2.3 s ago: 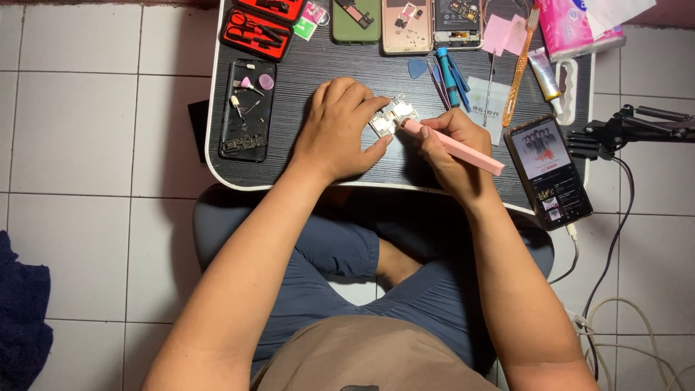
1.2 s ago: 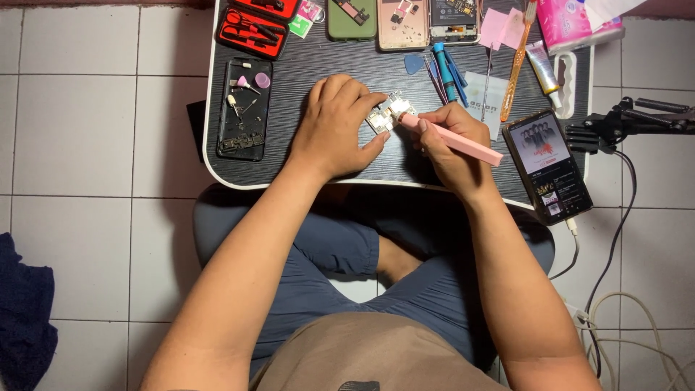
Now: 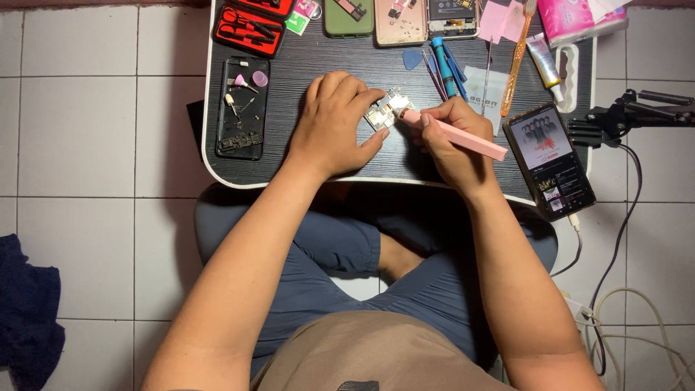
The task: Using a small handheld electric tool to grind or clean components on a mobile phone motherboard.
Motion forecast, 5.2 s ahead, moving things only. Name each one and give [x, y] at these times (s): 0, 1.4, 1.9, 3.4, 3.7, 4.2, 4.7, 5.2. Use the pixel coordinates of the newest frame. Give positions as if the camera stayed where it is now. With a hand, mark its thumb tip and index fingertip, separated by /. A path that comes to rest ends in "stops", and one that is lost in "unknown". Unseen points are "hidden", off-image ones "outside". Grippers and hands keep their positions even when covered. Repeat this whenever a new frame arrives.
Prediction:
pink handheld electric grinder: [455, 135] [455, 137] [464, 138] [372, 270] [359, 260] [307, 265] [300, 267] [287, 266]
small grinding bit: [395, 111] [394, 116] [400, 120] [328, 213] [378, 250] hidden hidden hidden
left hand: [385, 133]/[382, 94] [386, 132]/[382, 94] [385, 133]/[382, 94] [351, 226]/[363, 217] [367, 275]/[370, 222] [357, 264]/[352, 247] [352, 266]/[350, 251] [336, 262]/[333, 247]
right hand: [423, 117]/[426, 123] [421, 119]/[423, 126] [433, 115]/[435, 130] [363, 327]/[388, 265] [369, 260]/[383, 266] [358, 243]/[379, 272] [360, 241]/[377, 272] [346, 239]/[364, 268]

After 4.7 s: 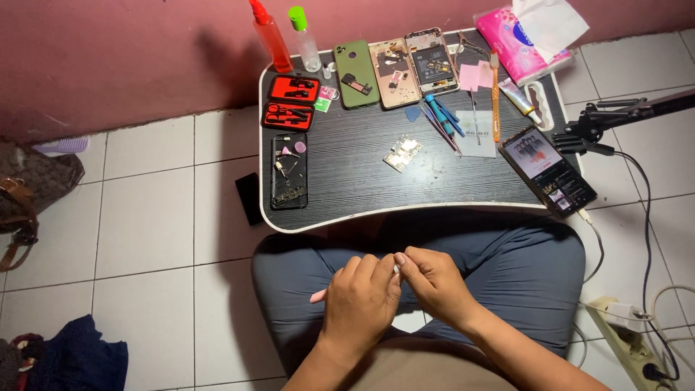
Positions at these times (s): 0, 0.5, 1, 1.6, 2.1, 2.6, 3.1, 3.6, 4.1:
pink handheld electric grinder: [353, 282] [341, 285] [333, 287] [273, 262] [233, 268] [240, 273] [281, 297] [317, 285] [282, 305]
small grinding bit: hidden hidden hidden [329, 227] [286, 156] [294, 132] [383, 112] hidden hidden
left hand: [397, 275]/[392, 264] [383, 274]/[378, 263] [373, 274]/[370, 263] [311, 241]/[309, 234] [237, 249]/[244, 268] [220, 248]/[256, 274] [265, 271]/[272, 248] [313, 251]/[304, 230] [274, 275]/[276, 263]
right hand: [399, 256]/[419, 281] [386, 255]/[406, 280] [378, 255]/[390, 283] [327, 220]/[335, 245] [291, 162]/[293, 158] [305, 141]/[300, 136] [384, 117]/[388, 116] [369, 143]/[357, 137] [290, 148]/[297, 146]

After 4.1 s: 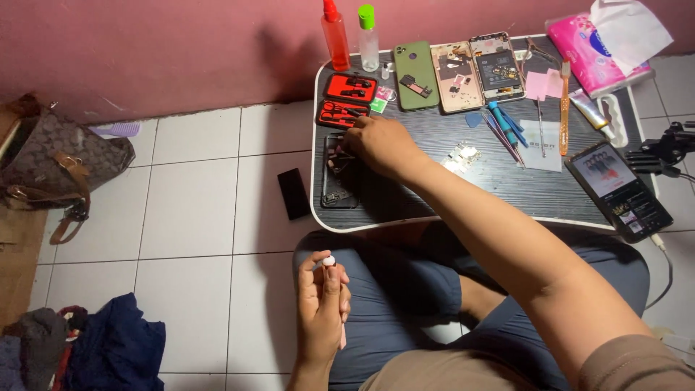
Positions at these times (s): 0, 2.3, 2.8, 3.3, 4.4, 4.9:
pink handheld electric grinder: [337, 302] [559, 103] stops
orange toothbrush: [565, 109] [565, 109] [565, 109] [571, 107] [509, 162] [520, 155]
small round pink cap: [349, 149] [562, 66] stops
right hand: [346, 145]/[351, 144] [558, 108]/[569, 107] [601, 92]/[591, 90] [564, 101]/[582, 121] [518, 180]/[517, 180] [525, 176]/[523, 179]

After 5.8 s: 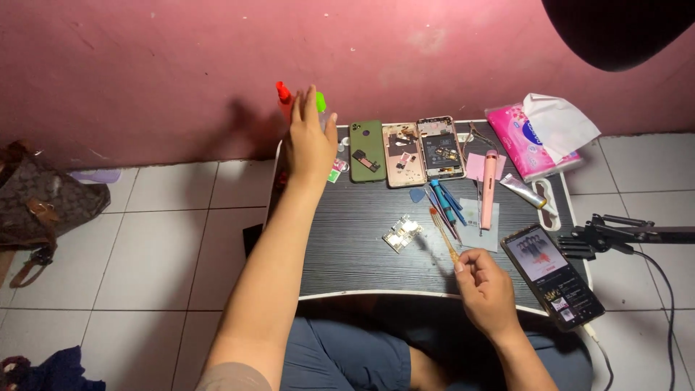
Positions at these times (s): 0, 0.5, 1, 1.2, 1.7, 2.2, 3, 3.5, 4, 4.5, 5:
orange toothbrush: [451, 248] [457, 245] [422, 294] [422, 300] [424, 297] [432, 289] [433, 290] [462, 279] [480, 285] [475, 286] [462, 285]
clear spray bottle with green top: [323, 117] [334, 112] [364, 277] [374, 294] [378, 293] [386, 286] [381, 275] [304, 148] [326, 120] stops
left hand: [332, 115]/[310, 87] [335, 108]/[333, 76] [385, 278]/[379, 257] [391, 295]/[389, 275] [396, 293]/[392, 274] [403, 288]/[401, 266] [404, 278]/[398, 253] [306, 139]/[311, 121] [323, 111]/[325, 89] [320, 114]/[316, 89] [408, 230]/[383, 216]
right hand: [459, 265]/[458, 270] [457, 262]/[457, 269] [419, 310]/[408, 300] [414, 312]/[401, 304] [419, 313]/[407, 305] [428, 309]/[415, 298] [430, 309]/[418, 298] [462, 302]/[451, 288] [479, 309]/[470, 295] [473, 308]/[464, 293] [462, 299]/[452, 283]

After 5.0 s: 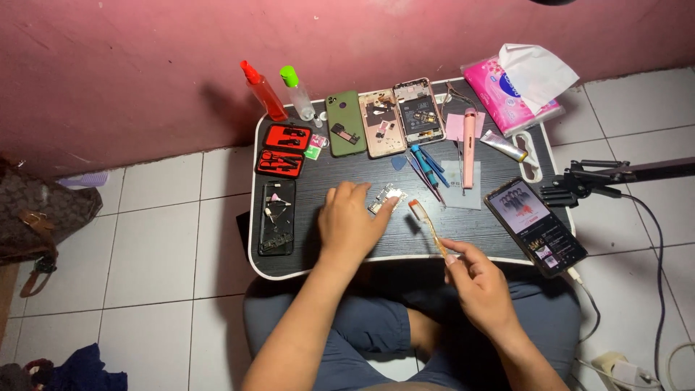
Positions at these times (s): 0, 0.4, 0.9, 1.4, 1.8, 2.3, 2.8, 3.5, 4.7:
phone motherboard: [386, 200] [389, 202] [374, 220] [375, 222] [377, 223] [380, 225] [378, 216] [372, 215] [368, 219]
orange toothbrush: [437, 241] [438, 238] [420, 238] [422, 238] [421, 239] [413, 240] [394, 254] [413, 245] [411, 240]
left hand: [391, 197]/[367, 186] [391, 206]/[382, 206] [342, 192]/[385, 188] [331, 196]/[390, 188] [329, 197]/[394, 190] [330, 195]/[400, 191] [326, 191]/[393, 186] [321, 194]/[385, 184] [327, 192]/[380, 185]
right hand: [450, 258]/[439, 243] [450, 261]/[442, 243] [433, 264]/[422, 241] [432, 271]/[420, 250] [429, 266]/[417, 245] [418, 267]/[406, 249] [409, 268]/[398, 253] [427, 264]/[416, 245] [413, 263]/[404, 245]

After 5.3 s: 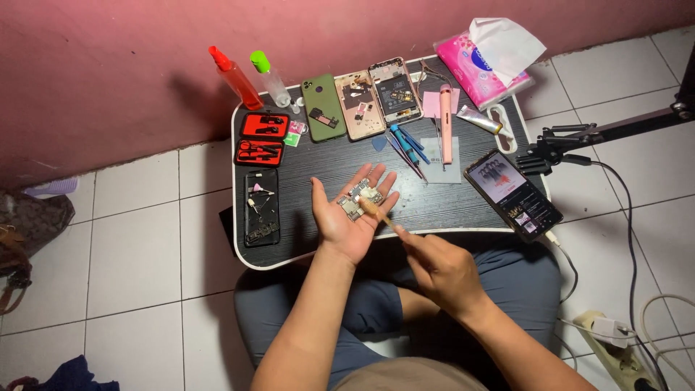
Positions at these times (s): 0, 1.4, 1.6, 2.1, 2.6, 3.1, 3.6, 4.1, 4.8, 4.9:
phone motherboard: [359, 200] [353, 199] [351, 199] [348, 203] [344, 191] [351, 179] [355, 181] [351, 191] [352, 212] [352, 212]
orange toothbrush: [395, 228] [404, 216] [398, 216] [491, 136] [475, 118] [463, 121] [464, 103] stops
thin metal pry tool: [440, 143] [440, 143] [440, 143] [440, 143] [440, 143] [440, 143] [435, 154] [417, 189] outside outside
left hand: [309, 177]/[368, 166] [303, 178]/[360, 164] [302, 179]/[360, 166] [343, 188]/[352, 174] [341, 183]/[333, 161] [347, 173]/[342, 156] [346, 177]/[340, 163] [367, 201]/[341, 165] [307, 347]/[321, 341] [312, 354]/[327, 346]
right hand: [411, 245]/[400, 227] [409, 239]/[398, 222] [410, 236]/[397, 218] [496, 154]/[492, 152] [477, 121]/[480, 113] [434, 126]/[446, 127] [433, 121]/[445, 103] [423, 167]/[430, 169] outside outside

